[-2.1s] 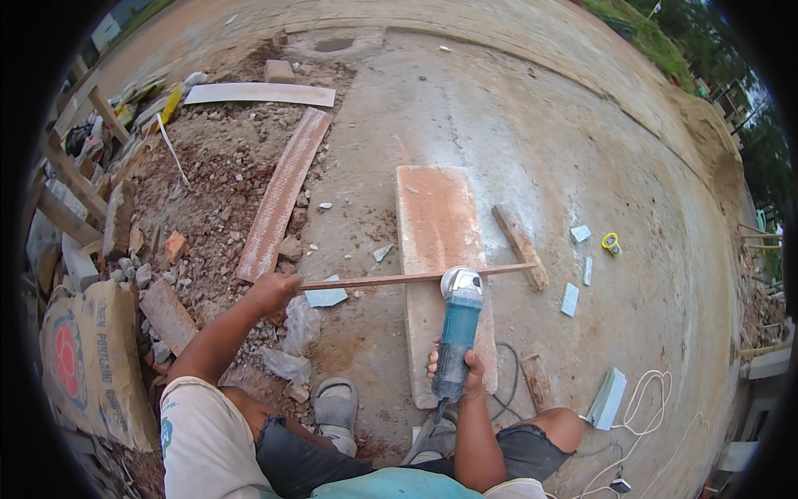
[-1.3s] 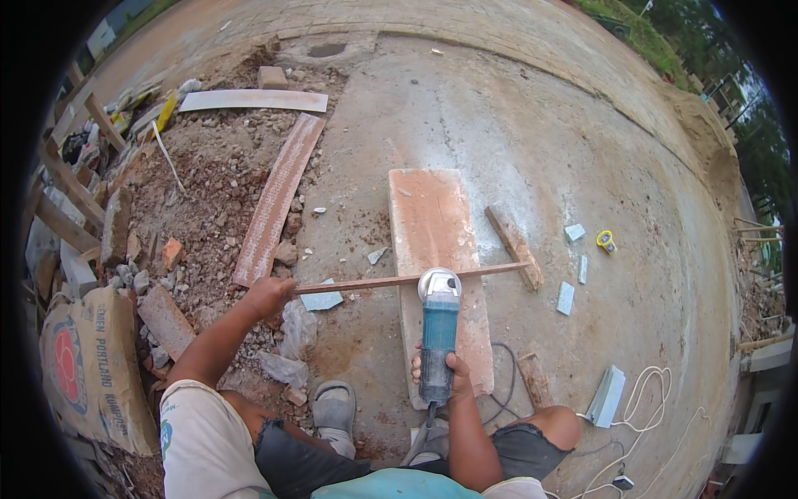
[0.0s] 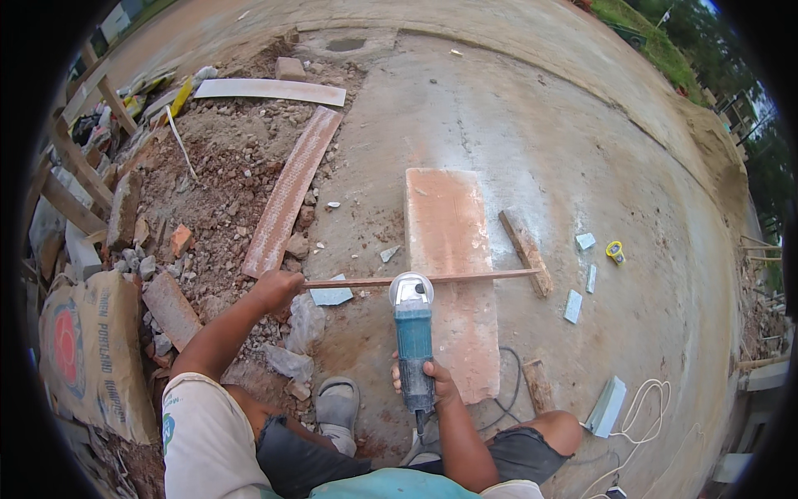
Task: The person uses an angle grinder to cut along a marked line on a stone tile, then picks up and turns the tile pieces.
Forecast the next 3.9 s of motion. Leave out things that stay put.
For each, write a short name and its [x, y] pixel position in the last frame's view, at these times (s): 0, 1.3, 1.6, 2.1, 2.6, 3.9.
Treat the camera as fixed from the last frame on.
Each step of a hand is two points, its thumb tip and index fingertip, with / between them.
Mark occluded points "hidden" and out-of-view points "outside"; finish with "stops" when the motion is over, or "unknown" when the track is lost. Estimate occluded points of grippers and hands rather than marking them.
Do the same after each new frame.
teal angle grinder: [414, 339] [484, 327] [479, 327] [444, 329] [480, 328] [459, 328]
long narrow tile strip: [419, 278] [396, 279] stops
left hand: [298, 289]/[297, 287] [271, 290]/[270, 286] stops
right hand: [429, 365]/[397, 355] [501, 349]/[464, 332] [496, 350]/[457, 333] [460, 354]/[422, 343] [497, 349]/[460, 333] [477, 351]/[438, 337]

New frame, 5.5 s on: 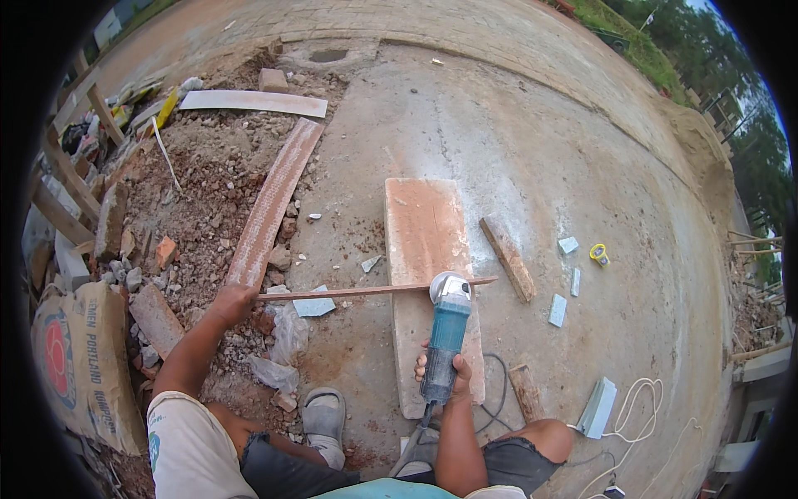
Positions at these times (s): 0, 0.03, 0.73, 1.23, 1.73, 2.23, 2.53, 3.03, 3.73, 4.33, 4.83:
teal angle grinder: [446, 336] [449, 335] [488, 329] [488, 329] [481, 328] [445, 334] [421, 340] [386, 344] [360, 348] [333, 348] [336, 348]
right hand: [462, 357]/[425, 344] [465, 357]/[428, 343] [504, 349]/[467, 331] [505, 348]/[469, 330] [499, 349]/[460, 331] [464, 355]/[425, 342] [439, 362]/[402, 351] [405, 367]/[371, 357] [378, 369]/[347, 363] [351, 369]/[323, 368] [352, 370]/[325, 365]

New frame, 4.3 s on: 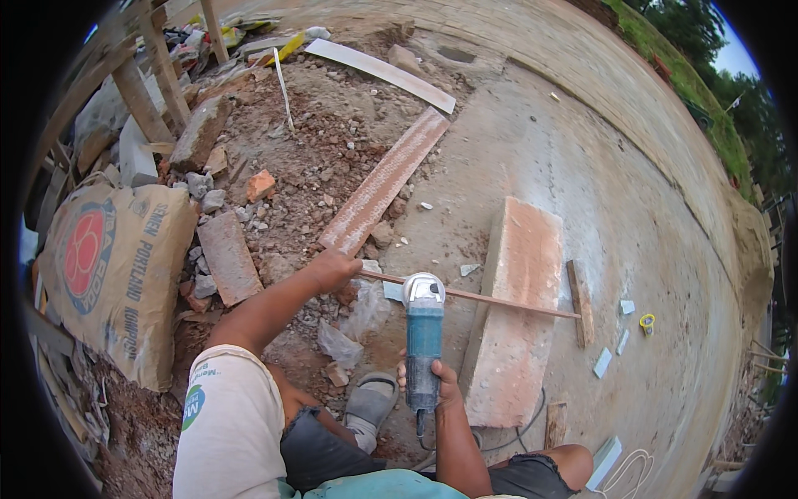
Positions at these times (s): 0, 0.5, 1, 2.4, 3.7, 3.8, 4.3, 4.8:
teal angle grinder: [424, 339] [426, 340] [469, 348] [561, 360] [568, 359] [570, 362] [563, 357] [570, 361]
long narrow tile strip: [469, 296] [470, 296] [465, 293] [453, 293] stops
left hand: [351, 273]/[350, 271] [348, 275]/[348, 271] [349, 272]/[346, 269] [335, 268]/[333, 266] stops
right hand: [439, 364]/[403, 355] [439, 365]/[405, 353] [482, 372]/[446, 356] [568, 382]/[543, 358] [575, 379]/[550, 355] [578, 381]/[553, 356] [570, 377]/[545, 353] [577, 381]/[552, 354]

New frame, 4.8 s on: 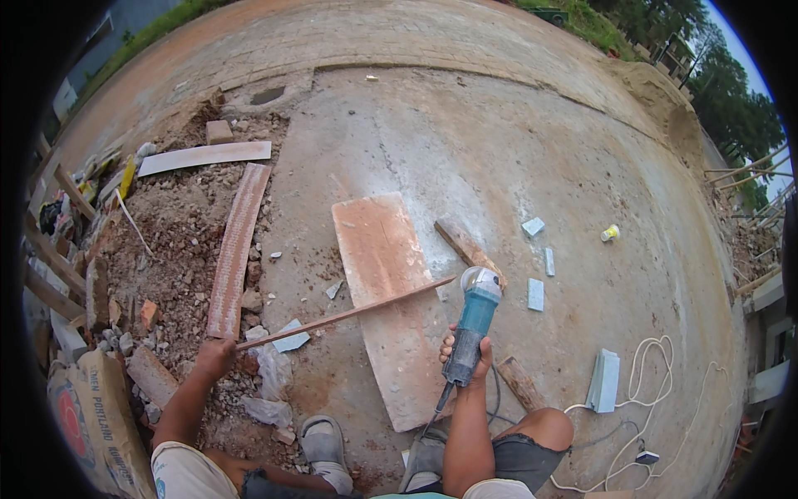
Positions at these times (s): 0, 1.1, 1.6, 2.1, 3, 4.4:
teal angle grinder: [474, 323] [458, 324] [519, 312] [523, 327] [515, 331] [550, 324]
long narrow tile strip: [345, 314] [345, 316] [410, 311] [402, 323] [402, 323] [409, 316]
left hand: [233, 350]/[229, 351] [234, 353]/[230, 352] [312, 371]/[325, 339] [453, 392]/[452, 360] [492, 396]/[483, 370] [392, 355]/[379, 328]
right hand: [492, 339]/[452, 326] [475, 340]/[438, 330] [533, 329]/[497, 316] [527, 345]/[501, 335] [512, 346]/[493, 349] [527, 330]/[549, 343]

